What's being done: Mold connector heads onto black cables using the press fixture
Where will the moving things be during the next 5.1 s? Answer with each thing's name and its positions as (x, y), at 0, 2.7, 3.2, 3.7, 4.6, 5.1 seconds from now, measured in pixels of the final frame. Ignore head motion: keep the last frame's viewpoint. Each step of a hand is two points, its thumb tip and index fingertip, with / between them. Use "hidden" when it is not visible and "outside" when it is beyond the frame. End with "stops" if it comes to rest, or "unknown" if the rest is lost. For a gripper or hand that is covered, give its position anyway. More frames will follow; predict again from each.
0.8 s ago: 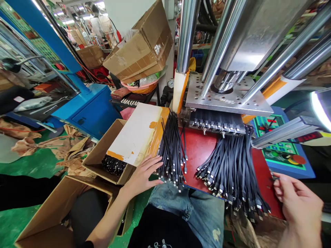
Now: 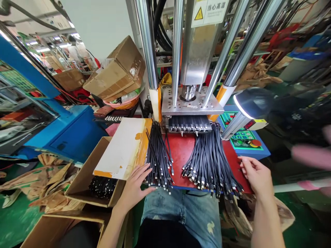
batch of molded black cables: (189, 123) (189, 123) (183, 123) (180, 120) (205, 183) (197, 204)
left hand: (153, 187)/(153, 169) (136, 158)/(139, 158) (135, 160)/(139, 158) (135, 160)/(139, 159) (206, 196)/(206, 215) (201, 221)/(224, 247)
right hand: (239, 157)/(237, 158) (230, 151)/(230, 152) (190, 116)/(189, 114) (188, 112)/(189, 112) (319, 143)/(322, 145) (235, 211)/(208, 195)

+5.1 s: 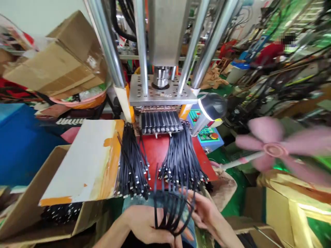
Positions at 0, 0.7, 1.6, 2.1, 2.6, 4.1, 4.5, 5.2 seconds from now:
batch of molded black cables: (172, 209) (90, 157) (96, 150) stops
pair of flat black cables: hidden hidden (146, 211) (172, 210) (171, 201) (148, 154) (147, 139) (146, 120)
left hand: (175, 237)/(196, 247) (73, 175)/(82, 170) (142, 197)/(153, 199) (172, 196)/(175, 211) (169, 202)/(177, 221) (154, 138)/(151, 146) (149, 119)/(148, 121) (146, 136)/(149, 129)
right hand: (203, 207)/(182, 194) (89, 142)/(95, 143) unknown

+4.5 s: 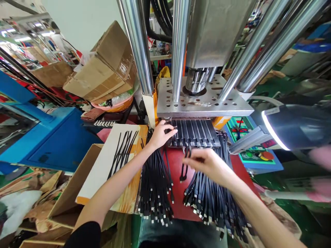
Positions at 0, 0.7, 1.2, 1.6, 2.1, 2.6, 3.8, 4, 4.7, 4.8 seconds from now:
pair of flat black cables: (176, 160) (173, 131) (173, 131) (176, 132) (171, 133) stops
pair of flat black cables: hidden hidden hidden hidden hidden hidden (189, 217) (198, 201) (188, 204) (185, 203)
left hand: (176, 129)/(174, 132) (171, 148)/(175, 140) (175, 152)/(178, 139) (178, 139)/(176, 126) (170, 124)/(171, 122) (150, 170)/(150, 175) (193, 210)/(193, 231) (194, 226)/(193, 237) (196, 200)/(199, 205) (197, 201)/(198, 206)

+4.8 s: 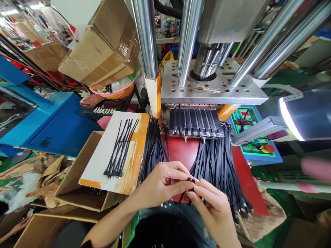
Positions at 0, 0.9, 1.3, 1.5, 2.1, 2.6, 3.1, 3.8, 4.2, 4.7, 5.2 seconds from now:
pair of flat black cables: (187, 188) (189, 119) (190, 118) (192, 117) (191, 117) (186, 120) stops
pair of flat black cables: hidden hidden hidden hidden hidden hidden hidden (187, 183) (191, 180) (196, 189) (207, 204)
left hand: (200, 187)/(199, 191) (178, 115)/(179, 107) (183, 137)/(187, 131) (187, 142)/(189, 131) (195, 150)/(191, 130) (188, 113)/(186, 110) (159, 149)/(154, 154) (196, 182)/(190, 192) (198, 198)/(186, 210) (205, 188)/(202, 188) (206, 189)/(203, 191)
right hand: (190, 189)/(186, 200) (185, 118)/(190, 126) (185, 114)/(188, 122) (186, 115)/(189, 121) (201, 129)/(189, 124) (192, 107)/(187, 105) (206, 165)/(213, 163) (194, 205)/(199, 223) (190, 213)/(194, 223) (190, 203)/(185, 213) (216, 203)/(211, 196)

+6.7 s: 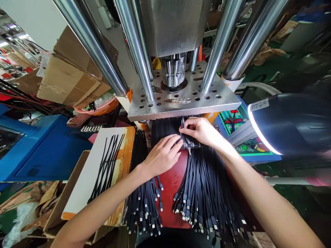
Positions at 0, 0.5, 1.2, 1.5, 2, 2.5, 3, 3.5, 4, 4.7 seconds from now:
pair of flat black cables: hidden hidden hidden hidden hidden outside (182, 243) (193, 221) (185, 226) (175, 231)
left hand: (178, 152)/(184, 145) (184, 152)/(187, 140) (181, 126)/(178, 119) (180, 119)/(179, 117) (137, 176)/(137, 184) (171, 234)/(164, 239) outside (182, 242)/outside (186, 229)/(189, 220) (185, 220)/(188, 217)
right hand: (178, 130)/(184, 134) (182, 128)/(186, 129) (187, 119)/(183, 117) (188, 115)/(180, 111) (206, 186)/(211, 196) (189, 243)/outside outside (185, 227)/(187, 243) (178, 231)/(173, 242) (177, 235)/outside

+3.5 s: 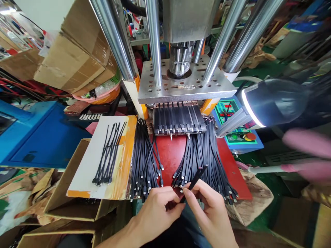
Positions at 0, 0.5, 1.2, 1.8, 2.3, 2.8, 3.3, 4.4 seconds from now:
pair of flat black cables: (191, 187) (186, 187) (179, 190) (187, 190) (176, 192) (174, 167) (195, 119) (197, 119)
left hand: (182, 204)/(177, 214) (188, 187)/(190, 182) (188, 178)/(189, 180) (185, 181)/(185, 176) (190, 184)/(187, 181) (189, 131)/(183, 139) (186, 112)/(184, 106) (204, 139)/(198, 122)
right hand: (186, 189)/(187, 200) (180, 191)/(176, 200) (180, 192)/(178, 206) (187, 186)/(178, 185) (175, 190)/(174, 202) (167, 197)/(170, 211) (191, 112)/(203, 120) (204, 120)/(195, 118)

